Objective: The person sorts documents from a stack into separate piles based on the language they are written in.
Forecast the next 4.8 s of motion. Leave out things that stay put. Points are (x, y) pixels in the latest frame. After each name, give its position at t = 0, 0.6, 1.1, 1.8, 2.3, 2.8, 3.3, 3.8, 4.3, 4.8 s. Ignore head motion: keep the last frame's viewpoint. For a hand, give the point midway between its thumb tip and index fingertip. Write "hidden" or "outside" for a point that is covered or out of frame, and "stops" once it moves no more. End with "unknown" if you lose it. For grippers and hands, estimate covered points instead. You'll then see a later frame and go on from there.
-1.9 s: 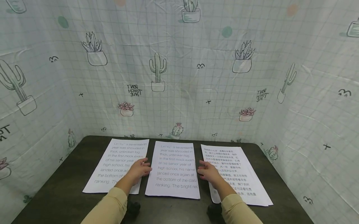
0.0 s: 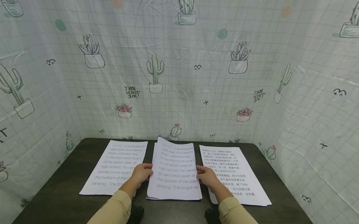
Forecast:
white sheet with English text: (174, 169) (175, 161) (175, 158) (159, 156) (146, 156) (136, 158) (128, 160) (123, 163) (120, 165) (120, 166)
left hand: (159, 168) (161, 162) (159, 162) (142, 161) (130, 162) (119, 163) (110, 165) (104, 166) (101, 167) (100, 169)
right hand: (203, 170) (204, 168) (204, 164) (188, 161) (176, 161) (166, 162) (158, 163) (152, 165) (148, 168) (147, 169)

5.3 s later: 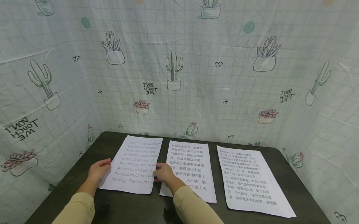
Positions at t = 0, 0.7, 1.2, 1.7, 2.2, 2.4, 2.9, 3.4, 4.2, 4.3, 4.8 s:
left hand: (117, 163) (123, 158) (143, 160) (159, 163) (169, 163) (172, 164) (173, 165) (169, 167) (172, 173) (171, 173) (172, 170)
right hand: (161, 168) (166, 163) (174, 164) (185, 165) (199, 166) (205, 166) (217, 167) (220, 170) (216, 176) stops

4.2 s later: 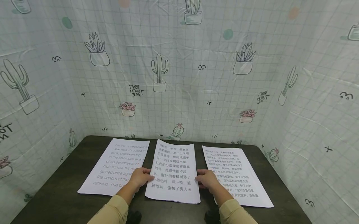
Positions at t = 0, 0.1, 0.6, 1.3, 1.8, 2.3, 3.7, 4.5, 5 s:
white sheet with Chinese text: (174, 171) (174, 171) (175, 170) (174, 171) (176, 167) (176, 162) (195, 157) (215, 160) (226, 165)
left hand: (159, 174) (159, 174) (159, 170) (158, 172) (159, 171) (160, 168) (178, 165) (197, 168) (208, 172)
right hand: (202, 174) (202, 174) (203, 174) (203, 174) (203, 173) (204, 169) (225, 166) (246, 170) (258, 174)

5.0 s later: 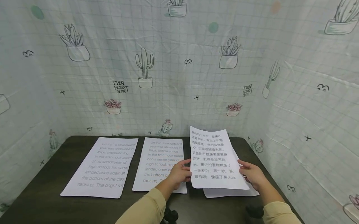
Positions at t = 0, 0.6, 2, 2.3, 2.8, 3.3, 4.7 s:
white sheet with Chinese text: (215, 158) (220, 163) (218, 168) stops
left hand: (197, 167) (203, 171) (206, 173) (202, 171) (186, 164) (167, 160) (143, 160)
right hand: (244, 165) (250, 168) (250, 168) (248, 166) (236, 164) (221, 159) (194, 161)

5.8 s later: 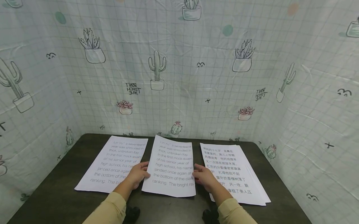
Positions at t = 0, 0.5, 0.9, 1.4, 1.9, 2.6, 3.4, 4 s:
white sheet with English text: (171, 166) (169, 163) (161, 160) (145, 160) (132, 159) (120, 160) (116, 163) (116, 165)
left hand: (156, 169) (153, 166) (145, 163) (129, 163) (115, 162) (102, 163) (98, 165) (96, 167)
right hand: (200, 169) (197, 168) (189, 165) (174, 164) (161, 163) (149, 165) (144, 168) (143, 170)

